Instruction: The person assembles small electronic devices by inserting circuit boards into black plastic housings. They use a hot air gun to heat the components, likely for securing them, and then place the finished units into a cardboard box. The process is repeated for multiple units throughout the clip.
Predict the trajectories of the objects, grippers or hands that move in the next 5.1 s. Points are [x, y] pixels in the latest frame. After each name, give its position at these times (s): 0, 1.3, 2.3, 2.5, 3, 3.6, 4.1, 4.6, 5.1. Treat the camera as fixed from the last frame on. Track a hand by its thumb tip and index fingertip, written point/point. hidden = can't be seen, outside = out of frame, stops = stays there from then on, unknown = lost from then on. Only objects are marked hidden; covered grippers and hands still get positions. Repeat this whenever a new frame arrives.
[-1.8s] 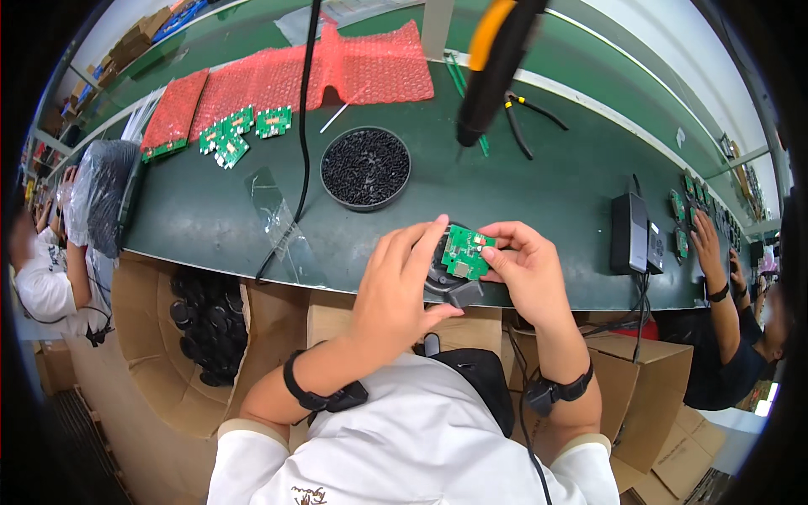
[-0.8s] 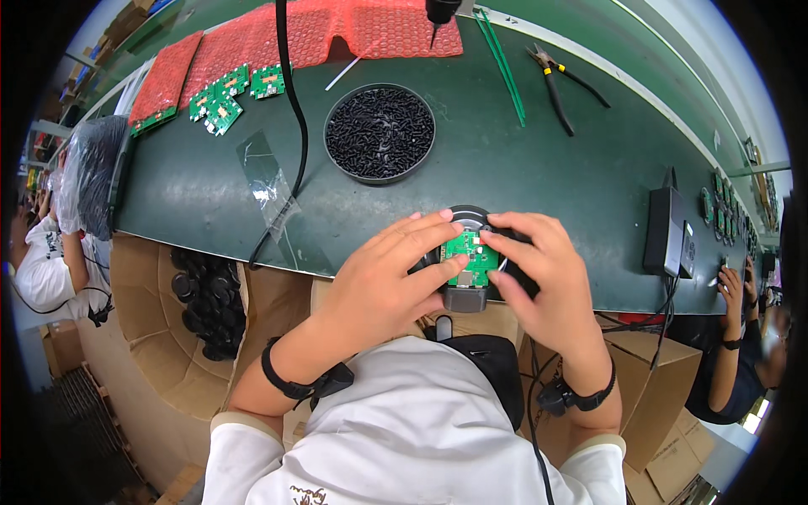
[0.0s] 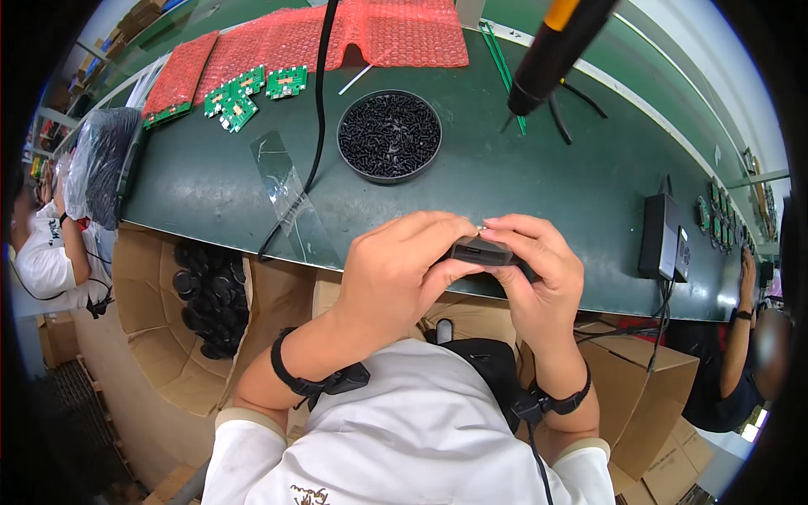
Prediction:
round black plastic housing: [480, 251] [481, 259] [475, 255] [473, 258] [470, 260] [465, 246] stops
black and yellow electric screwdriver: [558, 48] [558, 48] [558, 48] [558, 48] [558, 48] [558, 48] [558, 48] [558, 48] outside
left hand: [473, 265]/[466, 229] [467, 264]/[473, 233] [466, 278]/[473, 240] [455, 282]/[465, 239] [461, 281]/[466, 243] [445, 292]/[459, 255] [458, 315]/[459, 268] [457, 303]/[460, 265] [393, 144]/[386, 140]
right hand: [487, 259]/[486, 230] [487, 264]/[493, 245] [483, 265]/[490, 244] [480, 267]/[486, 247] [477, 268]/[483, 248] [493, 267]/[483, 256] [480, 255]/[480, 230] [496, 233]/[497, 192] [462, 28]/outside

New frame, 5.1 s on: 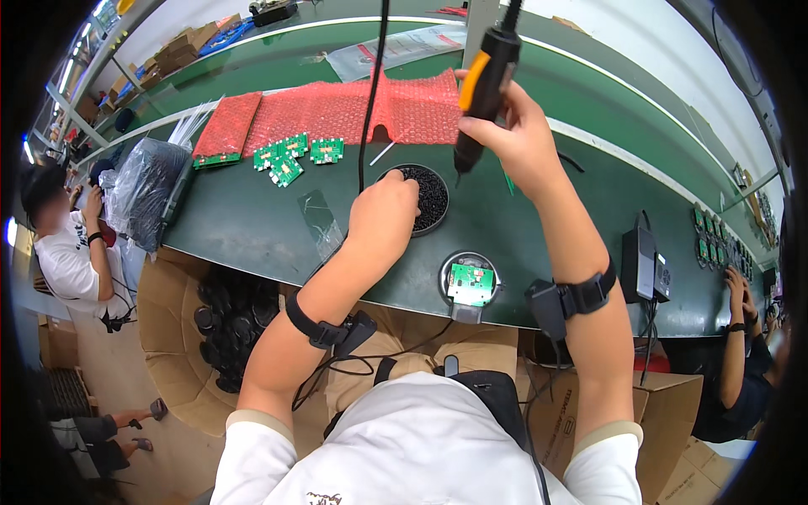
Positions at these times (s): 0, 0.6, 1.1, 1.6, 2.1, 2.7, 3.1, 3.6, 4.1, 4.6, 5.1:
green circuit board: [471, 284] [471, 284] [471, 284] [471, 284] [467, 283] [469, 284] [470, 283] [473, 284] [545, 298] [699, 291] [699, 307]
round black plastic housing: [468, 283] [468, 283] [468, 283] [468, 283] [465, 281] [467, 283] [468, 283] [472, 284] [542, 297] [698, 292] [699, 307]
black and yellow electric screwdriver: [484, 98] [559, 176] [575, 207] [566, 215] [563, 210] [532, 207] [524, 206] [530, 191] [481, 143] stops
left hand: [411, 207]/[405, 204] [416, 191]/[410, 188] [452, 283]/[454, 247] [458, 284]/[458, 244] [464, 288]/[459, 249] [464, 286]/[464, 262] [463, 285]/[462, 262] [461, 286]/[462, 260] [472, 295]/[477, 273] [438, 310]/[444, 303] [453, 317]/[455, 309]
right hand: [459, 122]/[464, 79] [508, 179]/[507, 164] [522, 189]/[526, 178] [512, 211]/[526, 191] [502, 200]/[513, 187] [468, 207]/[484, 197] [461, 208]/[481, 206] [463, 200]/[475, 190] [527, 306]/[547, 259] [699, 296]/[701, 304] [623, 307]/[624, 293]

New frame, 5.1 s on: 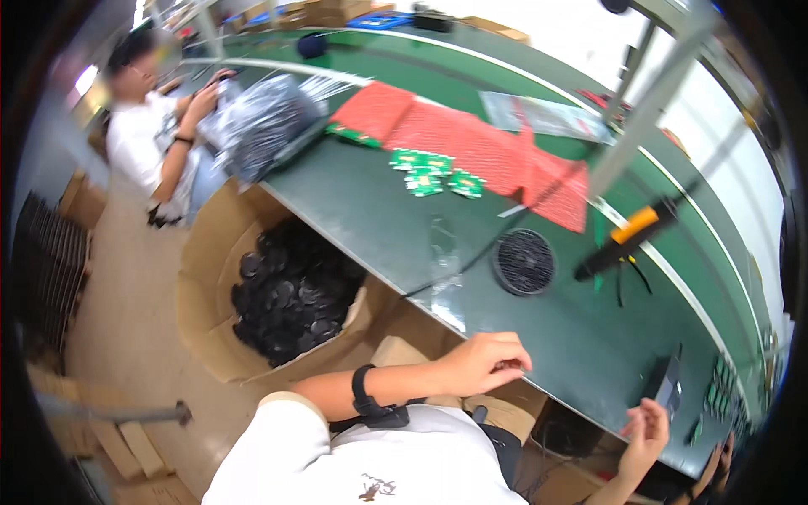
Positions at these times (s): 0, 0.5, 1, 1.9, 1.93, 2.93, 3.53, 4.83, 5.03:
round black plastic housing: hidden hidden hidden hidden hidden [323, 158] [363, 208] [459, 275] [510, 325]
bunch of black plastic housings: hidden hidden hidden hidden hidden [306, 175] [343, 172] stops
left hand: [516, 371]/[520, 365] [252, 255]/[252, 254] [300, 269]/[295, 280] [306, 272]/[300, 275] [302, 273]/[297, 275] [305, 170]/[294, 159] [351, 209]/[354, 184] [454, 273]/[458, 238] [502, 319]/[516, 288]
right hand: [639, 411]/[644, 401] [544, 358]/[545, 359] [494, 357]/[515, 361] [491, 372]/[506, 374] [491, 370]/[506, 371] [468, 348]/[487, 345] [563, 444]/[567, 435] [529, 458]/[530, 453] [548, 480]/[546, 466]

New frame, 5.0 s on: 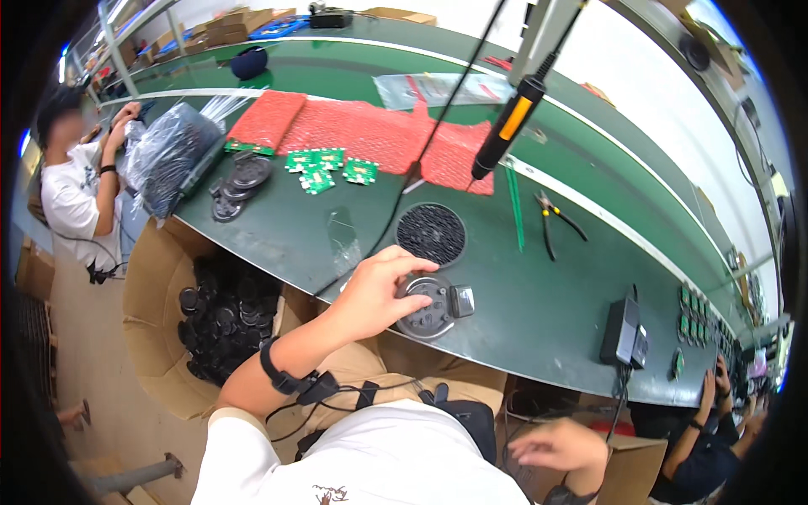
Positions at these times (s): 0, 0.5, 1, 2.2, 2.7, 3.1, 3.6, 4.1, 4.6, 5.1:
round black plastic housing: [429, 306] [464, 304] [459, 297] [472, 312] [470, 315] [470, 316] [477, 326] stops
green circuit board: [360, 172] [360, 172] [347, 156] [491, 308] [478, 310] [473, 314] hidden hidden hidden hidden
left hand: [421, 300]/[429, 266] [365, 212]/[361, 201] [351, 162]/[339, 150] [480, 339]/[481, 310] [458, 356]/[468, 289] [452, 352]/[469, 312] [470, 336]/[476, 309] [475, 325]/[477, 306] [476, 338]/[475, 310] [475, 338]/[476, 314]
right hand: [522, 453]/[517, 439] [468, 336]/[484, 303] [452, 337]/[473, 308] [500, 317]/[505, 292] [492, 303]/[484, 290] [485, 318]/[483, 295] [487, 332]/[485, 312] stops

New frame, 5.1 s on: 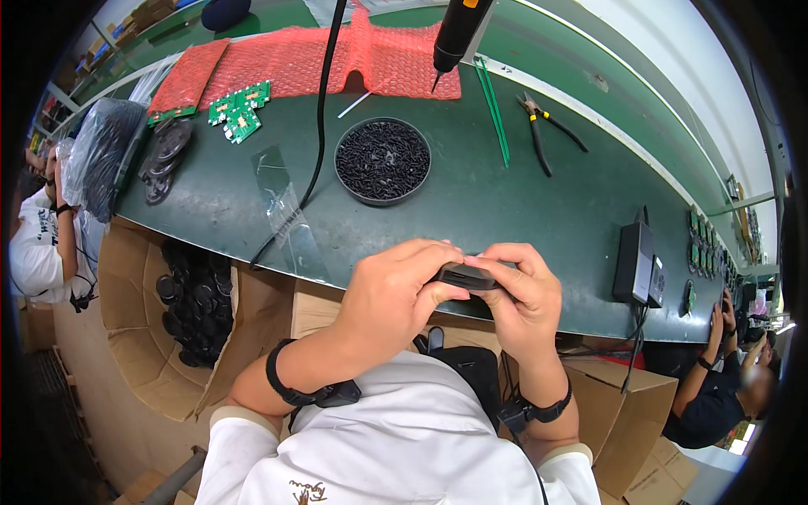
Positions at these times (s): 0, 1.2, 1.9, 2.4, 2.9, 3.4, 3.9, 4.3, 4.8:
black and yellow electric screwdriver: [460, 30] [460, 30] [460, 30] [565, 107] [617, 185] [600, 188] [586, 188] stops
left hand: [459, 290]/[456, 257] [450, 327]/[462, 274] [381, 162]/[378, 156] [415, 219]/[418, 215] [444, 263]/[447, 246] [448, 268]/[451, 251] [451, 269]/[457, 239] stops
right hand: [480, 280]/[470, 257] [470, 282]/[474, 253] [476, 177]/[497, 140] [509, 118]/[498, 55] [521, 165]/[526, 148] [511, 165]/[519, 153] [486, 172]/[506, 158] [480, 170]/[499, 157] [490, 163]/[512, 154]

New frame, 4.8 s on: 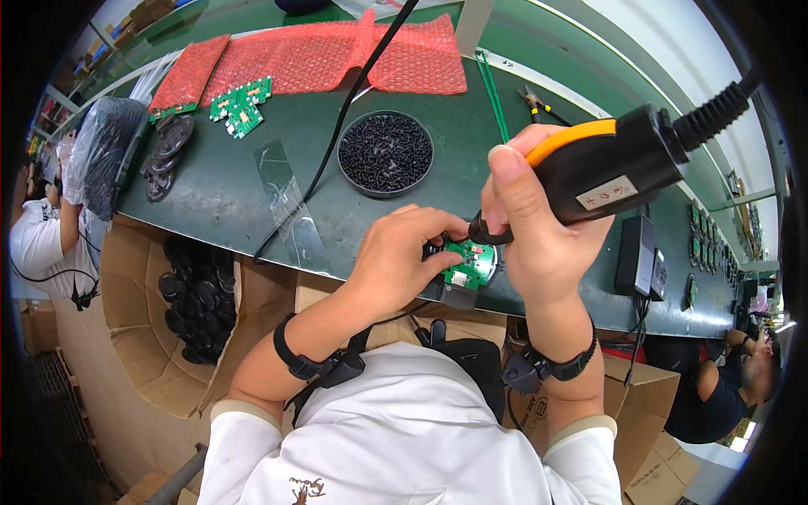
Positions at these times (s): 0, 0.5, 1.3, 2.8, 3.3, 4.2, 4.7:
black and yellow electric screwdriver: [588, 173] [587, 193] [529, 12] stops
round black plastic housing: [466, 265] [467, 265] [521, 280] [684, 277] stops
green circuit board: [470, 264] [470, 265] [522, 282] [684, 276] stops
red bubble wrap sheet: [341, 58] [341, 58] [341, 58] [268, 58] [285, 67] [261, 82] [261, 82]
yellow and black cutting pliers: [537, 106] [537, 106] [537, 106] [537, 106] [537, 106] [533, 39] [472, 17]
left hand: [454, 261]/[459, 231] [458, 261]/[462, 229] [490, 325]/[516, 248] [231, 64]/[225, 44] [296, 98]/[288, 73] outside outside
right hand: [492, 153]/[514, 144] [481, 177]/[511, 169] [544, 295]/[554, 251] [647, 244]/[651, 231] [558, 242]/[564, 232] [528, 48]/[534, 50] [469, 24]/[469, 13]

